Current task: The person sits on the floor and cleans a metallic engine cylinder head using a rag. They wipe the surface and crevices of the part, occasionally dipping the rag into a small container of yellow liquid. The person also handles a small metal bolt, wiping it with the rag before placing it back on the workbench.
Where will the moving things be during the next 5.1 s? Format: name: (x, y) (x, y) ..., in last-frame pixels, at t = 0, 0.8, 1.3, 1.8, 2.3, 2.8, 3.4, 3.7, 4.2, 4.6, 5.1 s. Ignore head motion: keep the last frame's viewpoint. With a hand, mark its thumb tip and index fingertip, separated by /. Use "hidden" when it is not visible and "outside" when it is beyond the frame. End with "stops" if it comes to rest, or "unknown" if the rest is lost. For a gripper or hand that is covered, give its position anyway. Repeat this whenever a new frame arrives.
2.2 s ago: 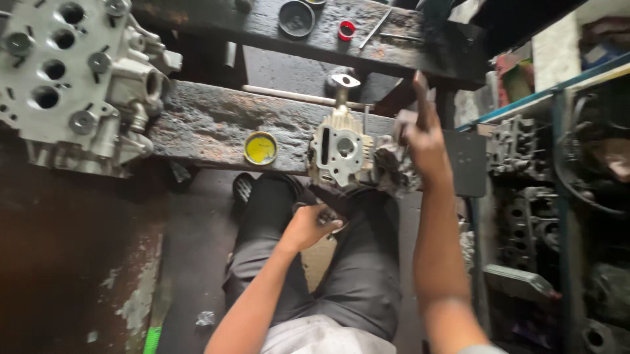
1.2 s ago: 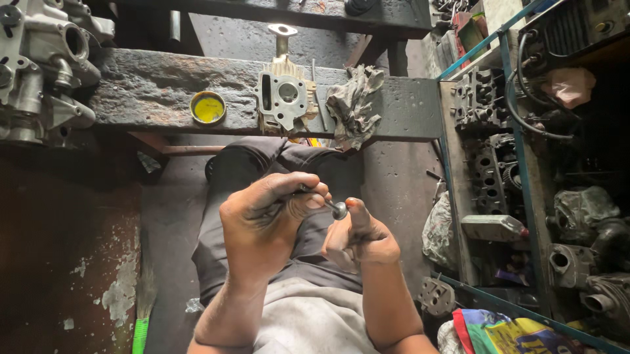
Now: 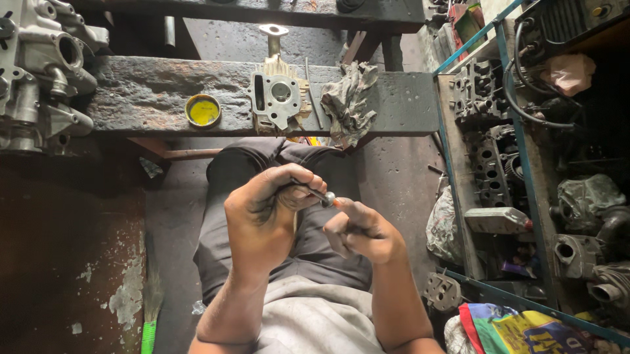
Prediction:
small metal engine valve: (318, 194) (322, 200) (329, 204) (331, 198) (324, 193) (252, 166) (259, 148) (259, 144) (263, 154) (264, 157) (254, 154)
left hand: (302, 181)/(310, 176) (307, 190)/(312, 184) (315, 191)/(318, 187) (316, 188)/(319, 182) (310, 183)/(309, 176) (235, 152)/(225, 153) (240, 133)/(232, 133) (243, 130)/(236, 130) (244, 135)/(238, 136) (247, 141)/(240, 139) (239, 144)/(229, 144)
right hand: (352, 244)/(333, 197) (338, 239)/(342, 186) (337, 227)/(354, 200) (342, 221)/(352, 197) (333, 216)/(333, 192) (338, 112)/(361, 83) (342, 98)/(348, 96) (333, 92)/(345, 81) (337, 89)/(349, 88) (340, 92)/(349, 95) (340, 96)/(351, 97)

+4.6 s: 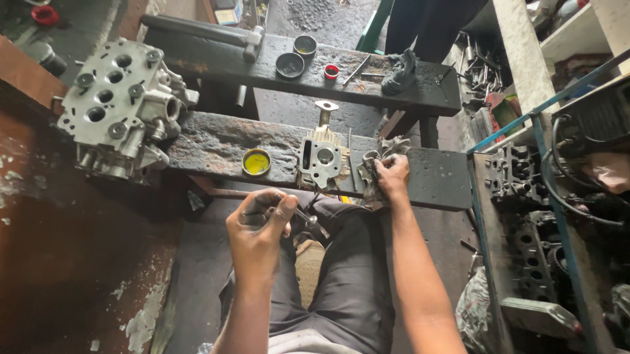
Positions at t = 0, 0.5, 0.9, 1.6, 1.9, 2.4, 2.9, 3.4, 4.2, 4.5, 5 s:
small metal engine valve: (303, 215) (297, 211) (299, 203) (326, 221) (355, 219) (379, 210) (371, 201) (324, 167) (314, 166) stops
small finned cylinder head with intake pipe: (322, 157) (322, 157) (322, 157) (322, 157) (322, 157) (322, 157) (320, 159) (317, 166) stops
left hand: (292, 200)/(286, 198) (285, 202)/(277, 200) (298, 207)/(286, 204) (305, 229)/(311, 222) (337, 239)/(340, 229) (327, 204)/(317, 200) (312, 179)/(311, 177) (310, 191)/(305, 175) stops
right hand: (375, 161)/(383, 165) (375, 164)/(385, 167) (372, 190)/(374, 176) (339, 257)/(339, 213) (362, 232)/(371, 208) (383, 216)/(403, 199) (373, 208)/(394, 194) (327, 170)/(336, 161) (311, 174)/(315, 164) (315, 173)/(316, 160) (323, 195)/(311, 170)

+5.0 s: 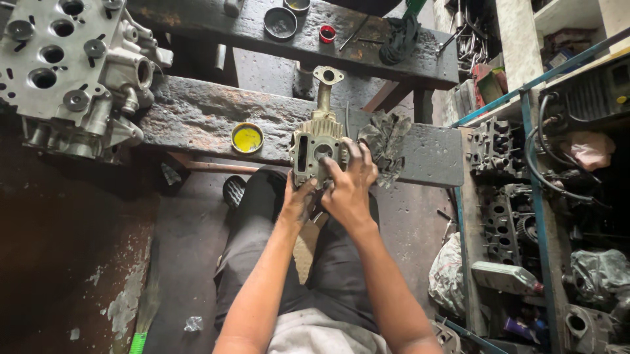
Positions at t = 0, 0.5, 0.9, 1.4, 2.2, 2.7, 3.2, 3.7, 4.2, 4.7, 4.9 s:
small metal engine valve: (323, 155) (324, 153) (322, 152) (325, 140) stops
thin black rubber hose: (348, 119) (348, 119) (348, 119) (352, 148) (320, 197) (313, 206) (312, 219) (315, 203) (311, 200) (312, 210) (318, 198)
left hand: (317, 181)/(312, 162) (316, 180)/(309, 159) (316, 179)/(311, 160) (317, 168)/(314, 163) (323, 211)/(317, 211) (312, 224)/(315, 220) (300, 228)/(305, 223) (292, 214)/(291, 203) (289, 203)/(287, 193) (278, 189)/(280, 190) (278, 193)/(275, 191)
right hand: (335, 184)/(323, 158) (336, 186)/(327, 151) (338, 185)/(326, 155) (355, 175)/(364, 168) (308, 237)/(311, 236) (316, 218)/(313, 217) (332, 207)/(330, 202) (343, 204)/(344, 197) (342, 200)/(339, 198) (320, 191)/(318, 185) (315, 194)/(310, 184)

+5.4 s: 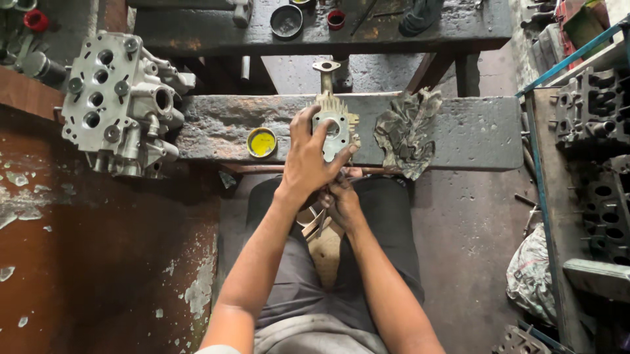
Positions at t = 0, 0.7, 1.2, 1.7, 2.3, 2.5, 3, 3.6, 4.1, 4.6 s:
thin black rubber hose: (326, 208) (322, 198) (319, 198) (320, 191) (320, 191) (319, 191) (319, 191) (322, 194) (322, 194) (327, 195)
left hand: (351, 149)/(331, 124) (348, 142)/(327, 130) (349, 139)/(328, 129) (347, 139)/(330, 130) (344, 138)/(329, 130) (345, 138)/(329, 131) (345, 141)/(329, 132) (344, 141)/(329, 135) (347, 145)/(334, 137) (348, 152)/(334, 138)
right hand: (329, 179)/(327, 174) (325, 171)/(322, 161) (320, 172)/(320, 162) (325, 173)/(325, 157) (325, 175)/(326, 161) (324, 173)/(323, 162) (327, 173)/(326, 163) (327, 176)/(327, 166) (325, 177)/(325, 171) (330, 179)/(325, 175)

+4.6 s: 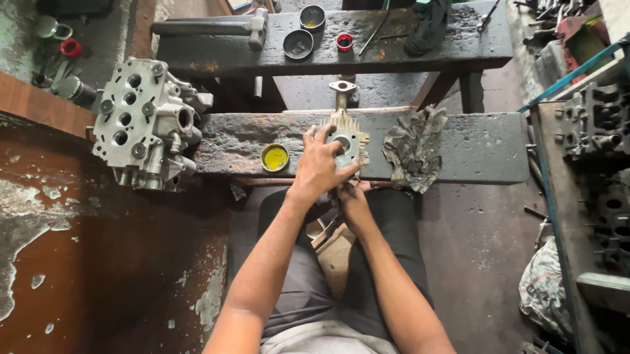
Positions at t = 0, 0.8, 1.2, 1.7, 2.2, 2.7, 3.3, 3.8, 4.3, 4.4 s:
small finned cylinder head with intake pipe: (342, 146) (332, 138) (332, 138) (330, 140) stops
dirty grey rag: (415, 148) (415, 148) (415, 148) (407, 133) (382, 130) (364, 123) (361, 127) (367, 132) stops
thin black rubber hose: (336, 205) (328, 189) (328, 186) (316, 195) (316, 195) (316, 195) (316, 195) (330, 198) stops
left hand: (355, 163)/(342, 150) (335, 202)/(331, 196) (331, 197)/(332, 195) (301, 179)/(316, 181) (309, 173)/(304, 176) (310, 176)/(307, 170) (312, 174)/(311, 175) (332, 192)/(334, 187) (333, 191)/(328, 186) (331, 190)/(328, 186)
right hand: (338, 189)/(333, 185) (333, 207)/(335, 193) (330, 213)/(334, 200) (387, 136)/(403, 122) (361, 114)/(356, 105) (336, 105)/(330, 107) (342, 88)/(337, 93) (353, 202)/(350, 203) (345, 197)/(343, 200) (345, 197)/(342, 199)

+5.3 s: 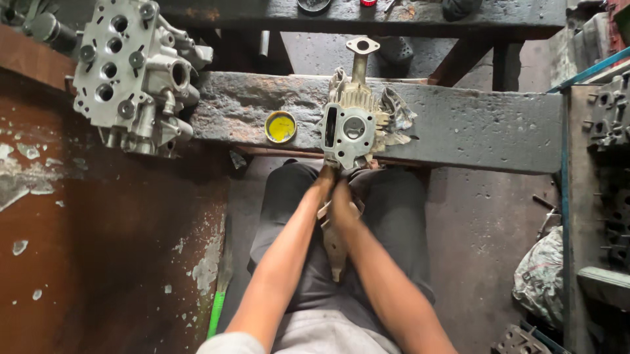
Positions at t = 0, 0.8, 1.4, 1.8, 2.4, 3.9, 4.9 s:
thin black rubber hose: (336, 180) (337, 187) (333, 183) (336, 179) (340, 177) (349, 178) (342, 181)
left hand: (338, 162)/(346, 168) (341, 182)/(346, 184) (338, 173)/(341, 172) (341, 175)/(342, 174) (341, 176)/(346, 176) (338, 175)/(346, 174) (337, 189)/(339, 176)
right hand: (339, 179)/(334, 182) (352, 168)/(347, 170) (329, 182)/(326, 185) (327, 185)/(324, 187) (351, 158)/(347, 160) (365, 150)/(361, 151) (355, 158)/(352, 158)

